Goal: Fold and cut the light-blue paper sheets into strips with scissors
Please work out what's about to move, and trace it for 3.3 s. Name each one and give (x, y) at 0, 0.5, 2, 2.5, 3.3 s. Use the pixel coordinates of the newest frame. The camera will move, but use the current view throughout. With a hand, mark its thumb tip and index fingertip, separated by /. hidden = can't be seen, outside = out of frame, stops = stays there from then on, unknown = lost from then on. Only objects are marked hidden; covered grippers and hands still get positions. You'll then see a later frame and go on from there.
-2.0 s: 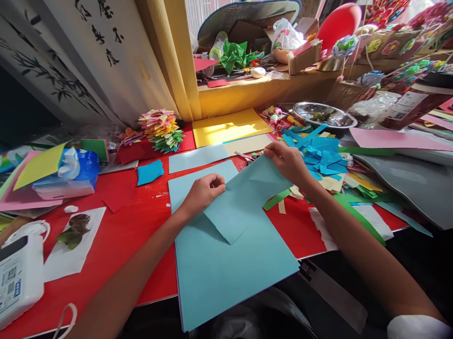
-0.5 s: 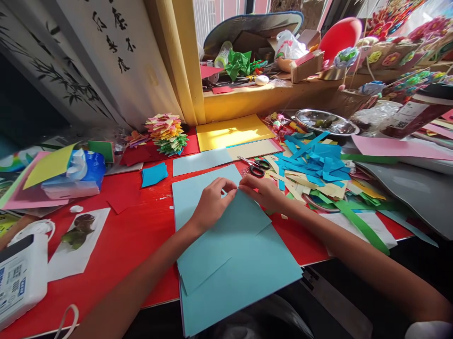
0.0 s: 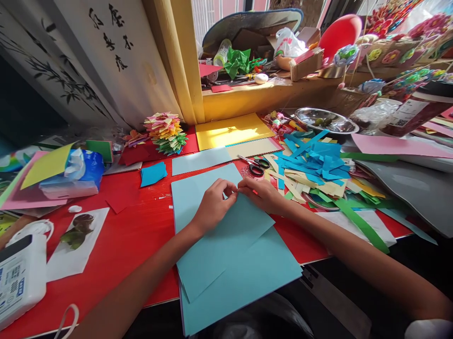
light-blue folded paper sheet: (225, 240) (234, 228) (227, 190) (228, 202) (238, 216)
left hand: (236, 194)/(238, 194) (234, 195)/(235, 196) (217, 179)/(220, 181) (235, 187)/(227, 165) (221, 186)/(217, 190)
right hand: (241, 189)/(239, 193) (251, 174)/(250, 177) (259, 165)/(257, 169) (252, 171)/(256, 178) (250, 170)/(246, 167)

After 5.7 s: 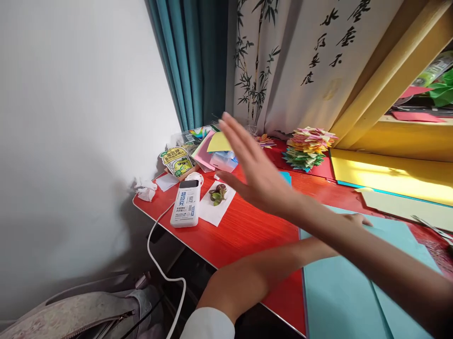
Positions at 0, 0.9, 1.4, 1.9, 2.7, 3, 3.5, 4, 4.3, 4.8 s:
light-blue folded paper sheet: (403, 278) (375, 264) (382, 261) (416, 285) (437, 302) (439, 302) (440, 302) (442, 304) (438, 303) (430, 287)
left hand: (363, 233)/(373, 225) (369, 247)/(384, 235) (366, 224)/(374, 220) (360, 211)/(372, 209) (384, 217)/(383, 213) (387, 215)/(383, 208) (390, 217)/(390, 213) (389, 217)/(389, 212) (388, 216)/(384, 210) (394, 219)/(375, 206)
right hand: (222, 174)/(221, 131) (174, 186)/(184, 172) (234, 173)/(231, 174) (434, 247)/(433, 223) outside/(428, 236) outside/(429, 236) outside/(450, 251) outside/(437, 235) outside/(441, 235) outside/(438, 232)

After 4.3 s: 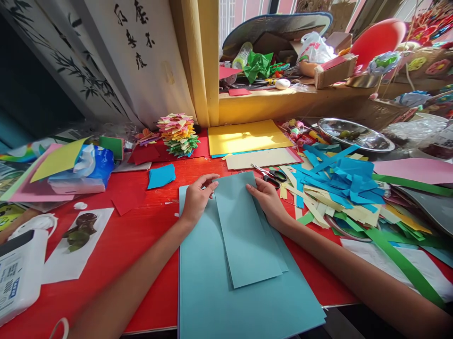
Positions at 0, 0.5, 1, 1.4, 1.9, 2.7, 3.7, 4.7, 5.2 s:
light-blue folded paper sheet: (246, 229) (244, 219) (242, 196) (244, 192) (244, 192) (230, 179) (186, 148) (191, 147) (190, 147)
black-handled scissors: (270, 174) (270, 174) (270, 174) (270, 174) (270, 174) (268, 174) (258, 184) (253, 186) (252, 186)
left hand: (218, 182)/(220, 177) (221, 183)/(217, 176) (229, 189)/(224, 179) (233, 196)/(231, 183) (232, 195)/(230, 188) (224, 186)/(221, 190) (189, 165)/(189, 165) (194, 167)/(194, 166) (195, 167)/(194, 165)
right hand: (247, 187)/(242, 182) (248, 184)/(242, 180) (255, 178)/(248, 176) (257, 177)/(252, 172) (257, 176)/(250, 173) (274, 182)/(274, 178) (256, 190)/(250, 193) (250, 189)/(247, 195) (249, 189)/(249, 196)

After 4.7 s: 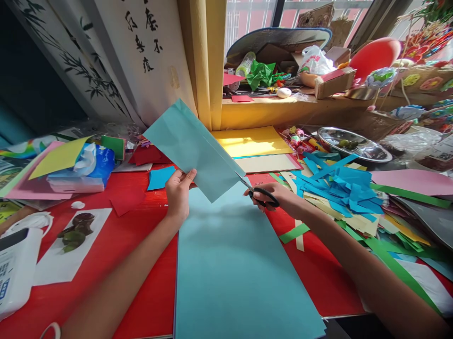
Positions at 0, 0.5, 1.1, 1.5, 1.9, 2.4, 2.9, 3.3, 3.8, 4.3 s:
light-blue folded paper sheet: (194, 151) (193, 150) (198, 154) (198, 155) (201, 156) (202, 157) (206, 158) (207, 159) (209, 161) (212, 162)
left hand: (196, 171)/(196, 169) (197, 170)/(196, 168) (199, 172)/(198, 174) (200, 173)/(200, 173) (202, 174)/(201, 175) (204, 175)/(201, 180) (206, 176)/(205, 176) (207, 176)/(206, 176) (209, 177)/(208, 177) (211, 178)/(210, 178)

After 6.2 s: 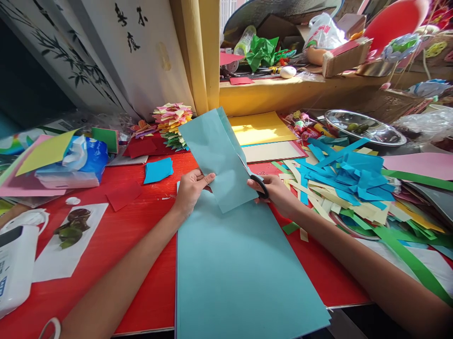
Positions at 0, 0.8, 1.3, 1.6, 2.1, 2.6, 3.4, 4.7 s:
light-blue folded paper sheet: (220, 160) (224, 163) (216, 157) (225, 163) (244, 190) (226, 184) (222, 177) (227, 179)
black-handled scissors: (253, 177) (253, 176) (257, 175) (293, 146) (280, 161) (274, 167) (255, 187) (254, 185)
left hand: (216, 173)/(216, 174) (219, 176)/(218, 179) (212, 171)/(212, 172) (219, 177)/(220, 174) (235, 195)/(238, 188) (223, 180)/(219, 182) (222, 177)/(218, 180) (228, 180)/(219, 189)
right hand: (247, 183)/(259, 191) (247, 181)/(261, 190) (257, 172)/(254, 187) (302, 140)/(274, 145) (262, 170)/(261, 162) (261, 165)/(256, 171) (243, 192)/(259, 208) (240, 191)/(261, 199)

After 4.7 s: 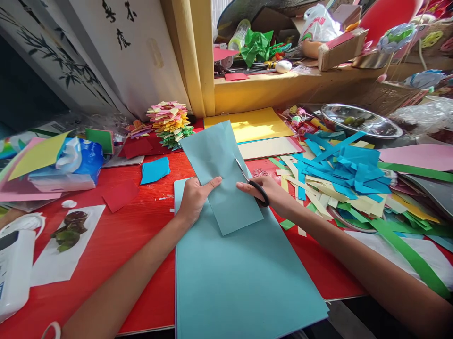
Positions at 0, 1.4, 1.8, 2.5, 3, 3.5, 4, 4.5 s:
light-blue folded paper sheet: (223, 177) (231, 189) (234, 192) (238, 200) (239, 203) (234, 197) (228, 199) (227, 200)
black-handled scissors: (251, 182) (252, 179) (253, 178) (257, 175) (259, 175) (264, 168) stops
left hand: (224, 178)/(216, 187) (231, 186)/(230, 187) (234, 190)/(232, 189) (239, 196)/(238, 193) (241, 198)/(239, 197) (236, 191)/(235, 189) (232, 191)/(234, 185) (231, 191)/(232, 187)
right hand: (237, 188)/(258, 196) (238, 185)/(262, 191) (240, 185)/(262, 193) (243, 177)/(265, 189) (248, 174)/(262, 190) (256, 165)/(260, 186) (251, 166)/(255, 186) (258, 163)/(253, 188)

